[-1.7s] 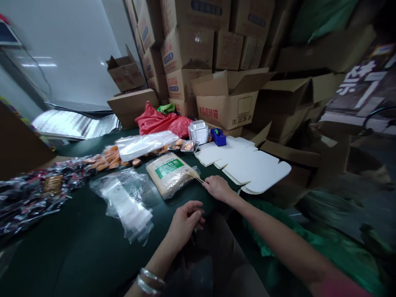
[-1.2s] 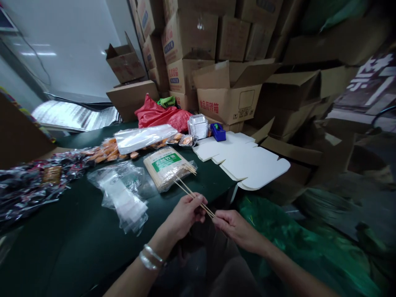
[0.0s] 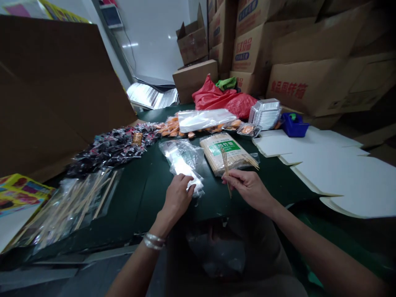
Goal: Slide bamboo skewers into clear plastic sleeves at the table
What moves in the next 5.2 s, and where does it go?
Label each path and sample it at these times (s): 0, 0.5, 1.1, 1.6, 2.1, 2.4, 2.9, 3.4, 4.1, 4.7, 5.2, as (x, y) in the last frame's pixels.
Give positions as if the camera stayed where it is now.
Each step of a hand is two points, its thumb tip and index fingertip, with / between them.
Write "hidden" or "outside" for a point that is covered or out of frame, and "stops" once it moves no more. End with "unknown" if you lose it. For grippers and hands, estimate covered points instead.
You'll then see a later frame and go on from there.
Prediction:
small bunch of bamboo skewers: (226, 172) (218, 171) (194, 182) (192, 184) (192, 184) (202, 182) (210, 191) (207, 187) (201, 182) (192, 182) (199, 194)
clear plastic sleeve: (187, 175) (188, 177) (186, 180) (186, 177) (184, 177) (189, 183) (188, 181) (187, 177) (188, 181) (187, 181) (185, 179)
left hand: (191, 185)/(193, 183) (180, 178)/(184, 179) (175, 188)/(177, 185) (176, 187)/(170, 189) (182, 189)/(183, 195) (185, 198)/(182, 193) (181, 195)/(179, 191) (191, 199)/(187, 194) (212, 190)/(209, 187) (202, 197)/(197, 194) (199, 198)/(195, 192)
right hand: (224, 178)/(224, 185) (215, 170)/(215, 180) (186, 181)/(187, 186) (184, 184)/(185, 188) (186, 182)/(183, 188) (199, 186)/(201, 196) (210, 193)/(206, 194) unknown

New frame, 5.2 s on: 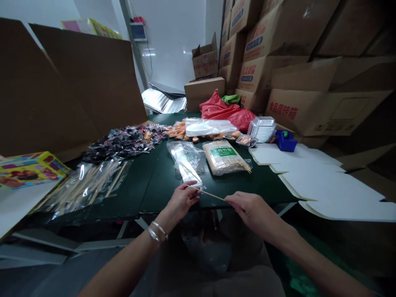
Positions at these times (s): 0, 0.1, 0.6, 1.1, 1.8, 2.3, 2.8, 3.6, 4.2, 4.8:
small bunch of bamboo skewers: (199, 184) (200, 184) (193, 175) (167, 188) (182, 249) (179, 224) (192, 241) (196, 237) (143, 223) hidden
clear plastic sleeve: (189, 172) (190, 173) (191, 175) (167, 188) (181, 243) (181, 231) (192, 236) (197, 235) (145, 216) hidden
left hand: (199, 188)/(196, 183) (198, 188)/(195, 183) (206, 197)/(203, 191) (145, 183)/(149, 182) (165, 190)/(164, 193) (170, 204)/(176, 208) (130, 262)/(130, 263) (182, 203)/(182, 205) (137, 185)/(140, 186) unknown
right hand: (235, 201)/(227, 206) (235, 203)/(229, 210) (201, 187)/(201, 184) (162, 156)/(160, 155) (174, 203)/(172, 206) (182, 206)/(174, 207) (189, 203)/(187, 207) (198, 203)/(191, 209) (193, 194)/(196, 193) (251, 167)/(255, 168)

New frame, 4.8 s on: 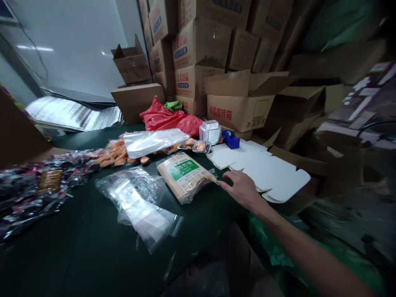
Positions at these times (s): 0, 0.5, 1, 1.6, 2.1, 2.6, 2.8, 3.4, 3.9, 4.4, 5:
small bunch of bamboo skewers: (209, 177) (212, 176) (227, 182) (243, 208) (209, 206) (209, 202) (207, 204) (207, 195) (188, 226) (186, 240) (177, 247)
clear plastic sleeve: hidden hidden hidden hidden hidden hidden (157, 220) (150, 210) (151, 230) stops
right hand: (220, 181)/(223, 180) (222, 179)/(225, 187) (242, 189)/(244, 199) (276, 231)/(283, 250) (215, 211)/(207, 195) (207, 209)/(208, 218) (208, 209)/(208, 218) (213, 203)/(212, 213) (197, 230)/(181, 226) (194, 241)/(178, 246) (183, 245)/(175, 255)

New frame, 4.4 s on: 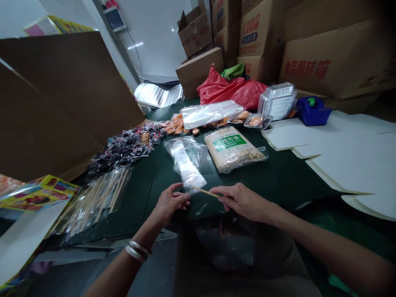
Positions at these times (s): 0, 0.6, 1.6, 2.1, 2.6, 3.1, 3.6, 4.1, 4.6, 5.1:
small bunch of bamboo skewers: (213, 195) (207, 198) (191, 161) (164, 171) (161, 183) (196, 189) (191, 224) (190, 234) (183, 224) (201, 278)
clear plastic sleeve: (191, 180) (191, 181) (184, 183) (165, 202) (152, 212) (161, 213) (160, 213) (164, 216) (169, 219) (197, 257)
clear bag of plastic sleeves: (187, 159) (187, 159) (185, 159) (164, 176) (151, 186) stops
left hand: (192, 195)/(185, 185) (184, 195)/(184, 195) (181, 196)/(178, 198) (158, 222)/(158, 225) (151, 238)/(155, 237) (169, 237)/(171, 235) (173, 233)/(172, 227) (177, 241)/(173, 226) (185, 251)/(188, 241) outside
right hand: (220, 198)/(207, 196) (212, 198)/(205, 202) (190, 166)/(191, 163) (169, 184)/(171, 184) (158, 186)/(165, 187) (201, 193)/(211, 203) (204, 223)/(209, 228) (205, 242)/(207, 246) (189, 230)/(188, 231) (193, 279)/(193, 267)

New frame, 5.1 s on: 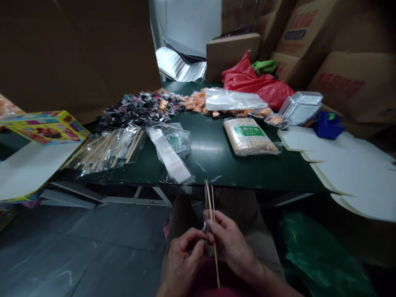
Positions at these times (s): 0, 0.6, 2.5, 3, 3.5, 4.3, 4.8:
small bunch of bamboo skewers: (212, 223) (217, 219) (213, 166) (221, 174) (177, 158) (223, 220) (226, 225)
clear plastic sleeve: (208, 210) (212, 224) (211, 165) (213, 164) (181, 168) (222, 216) (222, 222)
left hand: (205, 242)/(211, 245) (210, 223)/(211, 216) (235, 181)/(233, 176) (240, 197)/(240, 191) (162, 165)/(162, 171) (203, 158)/(200, 162) (195, 165)/(195, 172)
right hand: (208, 221)/(204, 216) (215, 226)/(216, 241) (225, 162)/(220, 153) (209, 157)/(212, 154) (173, 177)/(167, 168) (205, 168)/(200, 169) (210, 178)/(204, 188)

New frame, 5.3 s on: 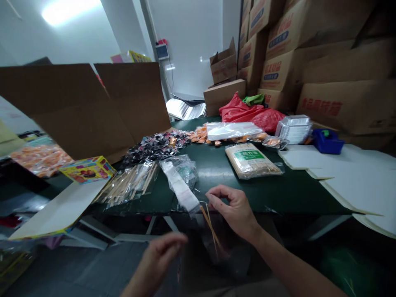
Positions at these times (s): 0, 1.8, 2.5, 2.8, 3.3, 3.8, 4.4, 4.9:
small bunch of bamboo skewers: hidden hidden (265, 164) (271, 166) (285, 184) (275, 180) (277, 181) (257, 205)
single bamboo skewer: hidden hidden hidden hidden hidden (285, 178) (279, 185) (283, 176)
right hand: (210, 199)/(208, 204) (269, 167)/(275, 168) (269, 167)/(269, 168) (277, 173)/(278, 176) (298, 203)/(303, 209) (296, 191)/(298, 195) (288, 195)/(287, 199) (276, 184)/(272, 189)

